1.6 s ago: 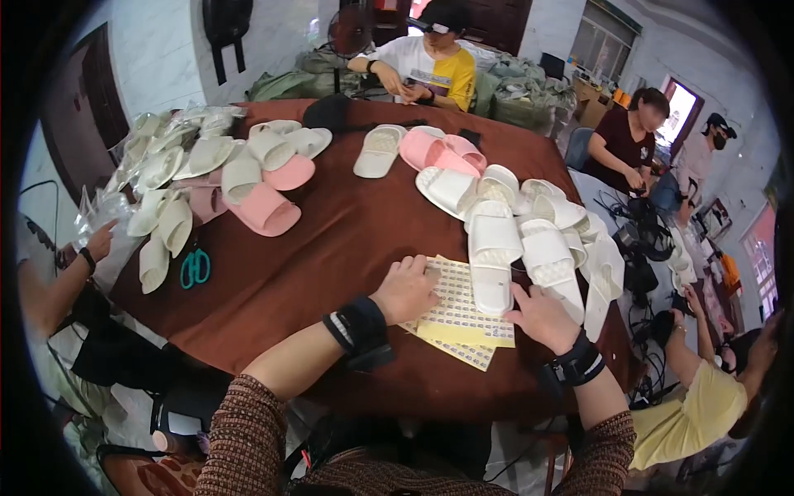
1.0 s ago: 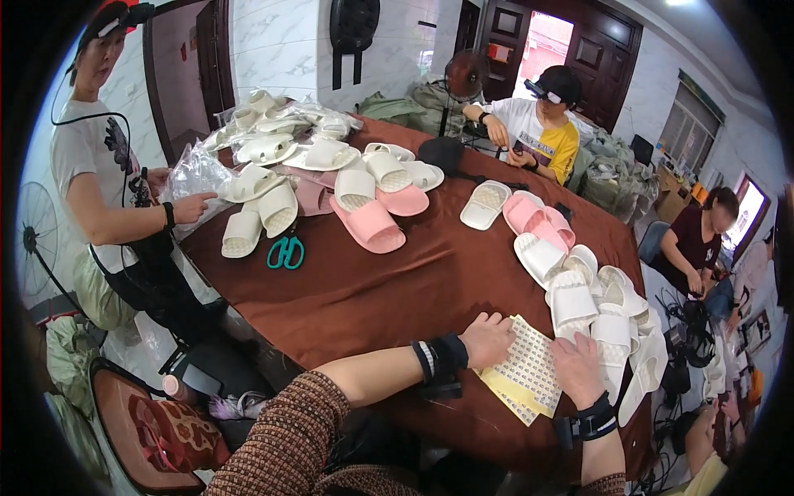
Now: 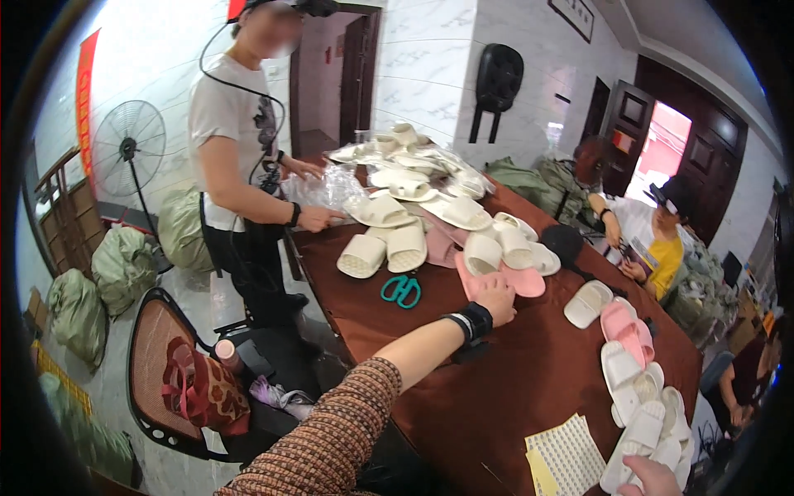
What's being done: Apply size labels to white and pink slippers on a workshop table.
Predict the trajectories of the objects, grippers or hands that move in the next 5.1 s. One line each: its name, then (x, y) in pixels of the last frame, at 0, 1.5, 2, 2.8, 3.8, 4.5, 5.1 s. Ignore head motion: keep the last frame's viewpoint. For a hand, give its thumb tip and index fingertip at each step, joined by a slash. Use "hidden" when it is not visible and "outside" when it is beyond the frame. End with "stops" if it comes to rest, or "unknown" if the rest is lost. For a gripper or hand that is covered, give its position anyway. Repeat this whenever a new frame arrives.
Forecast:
yellow size sticker sheet: (568, 458) (568, 458) (568, 458) (568, 458) (568, 458) (577, 415) (577, 417)
left hand: (510, 314)/(507, 290) (491, 311)/(497, 285) (492, 319)/(499, 299) stops
right hand: (626, 486)/(628, 458) (605, 447)/(591, 417) (608, 442)/(594, 415) (609, 437)/(596, 409) (608, 430)/(593, 408) stops

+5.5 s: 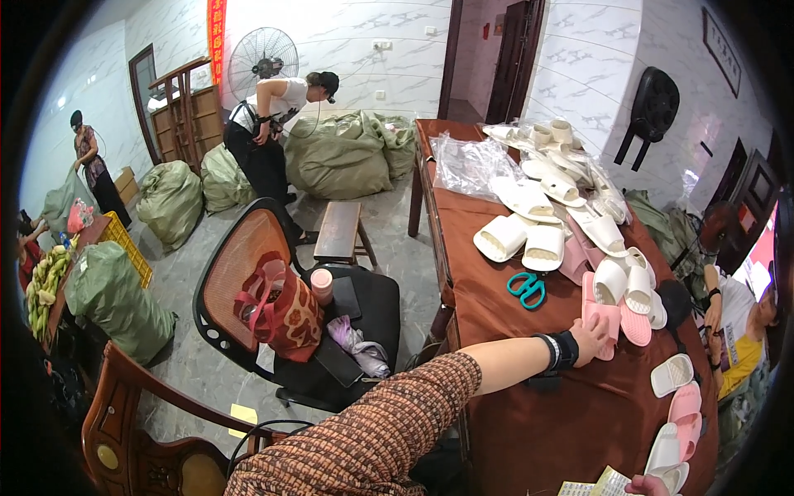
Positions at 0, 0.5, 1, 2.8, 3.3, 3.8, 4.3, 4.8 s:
yellow size sticker sheet: (610, 484) (611, 484) (611, 485) outside stops
right hand: outside/(638, 477) outside/(641, 474) outside/(639, 479) outside/(619, 494) outside unknown

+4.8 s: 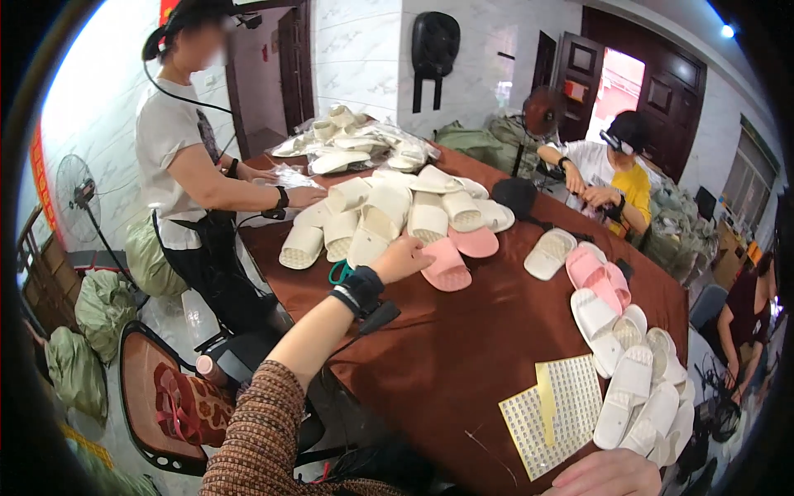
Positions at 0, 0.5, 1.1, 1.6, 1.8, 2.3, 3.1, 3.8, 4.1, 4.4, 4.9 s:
cream slipper: (341, 233) (341, 233) (321, 236) (353, 228) (359, 224) (358, 215) (475, 243) (499, 309) (497, 319) stops
cream slipper: (304, 243) (304, 243) (304, 243) (304, 243) (311, 238) (357, 262) (426, 305) (440, 314) (440, 314) (440, 314) (463, 339)
left hand: (432, 259)/(420, 252) (382, 226)/(361, 209) (342, 243)/(304, 239) (366, 228)/(342, 233) (369, 218)/(362, 223) (372, 200)/(372, 204) (473, 245)/(478, 236) (500, 336)/(501, 327) (481, 342)/(482, 316) (448, 344)/(443, 297) (469, 357)/(468, 306)
right hand: outside (593, 488)/(582, 485) (597, 447)/(586, 436) (601, 493)/(589, 476) (602, 486)/(591, 469) (587, 477)/(578, 463) outside (585, 490)/(571, 466) (586, 495)/(575, 468) (585, 476)/(582, 452) (592, 392)/(593, 378)

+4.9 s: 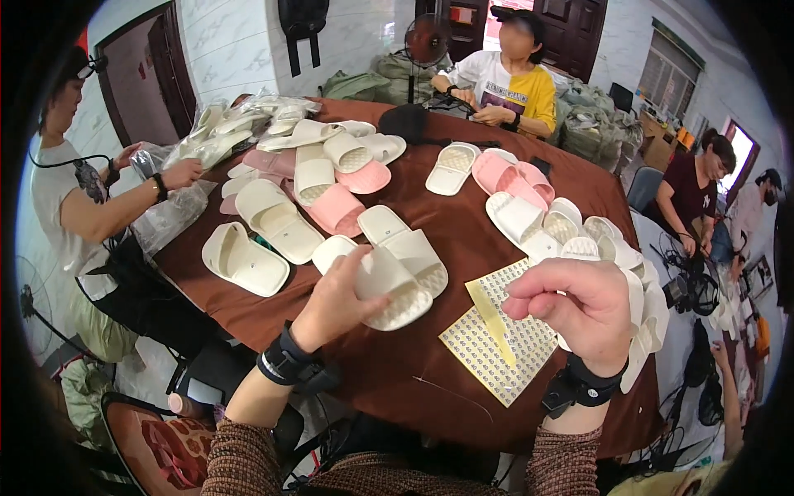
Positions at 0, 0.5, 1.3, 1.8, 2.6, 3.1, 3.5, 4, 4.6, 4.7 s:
yellow size sticker sheet: (506, 304) (506, 304) (506, 304) (506, 304) (506, 304) (506, 304) (506, 304) (513, 299) (496, 318) (495, 315)
cream slipper: (407, 252) (410, 255) (423, 257) (421, 282) stops
left hand: (385, 299)/(367, 246) (405, 270)/(397, 263) (391, 214)/(407, 216) (398, 255)/(399, 246) (375, 326)/(375, 296) (395, 324)/(417, 297) (401, 343)/(420, 315) (412, 351)/(425, 320) (406, 352)/(417, 318) (402, 347)/(409, 310)
right hand: (518, 305)/(513, 288) (561, 327)/(547, 333) (469, 316)/(460, 308) (466, 324)/(457, 318) (475, 324)/(470, 312) (476, 316)/(472, 308) (490, 317)/(486, 306) (497, 329)/(507, 296) (473, 335)/(475, 312) (468, 334)/(469, 312)

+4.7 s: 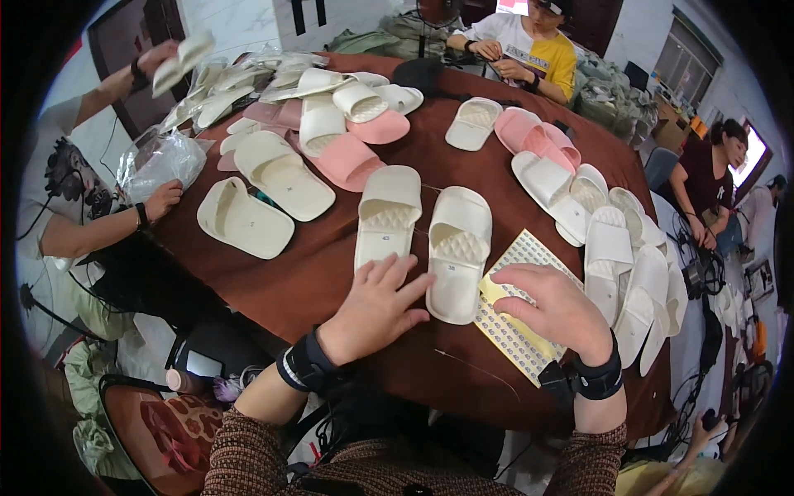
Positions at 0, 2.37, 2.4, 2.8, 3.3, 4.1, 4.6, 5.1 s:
cream slipper: (458, 253) (446, 264) (445, 264) (435, 247) (453, 245) (443, 264) stops
cream slipper: (387, 224) (399, 253) (398, 253) (380, 253) (402, 249) stops
left hand: (420, 317)/(430, 276) (450, 329)/(453, 295) (450, 330)/(453, 296) (433, 338)/(440, 302) (438, 338)/(446, 307) (458, 326)/(457, 296) stops
right hand: (500, 306)/(500, 280) (475, 262)/(470, 257) (475, 263)/(470, 257) (462, 266)/(454, 261) (468, 269)/(462, 263) (487, 254)/(481, 249) stops

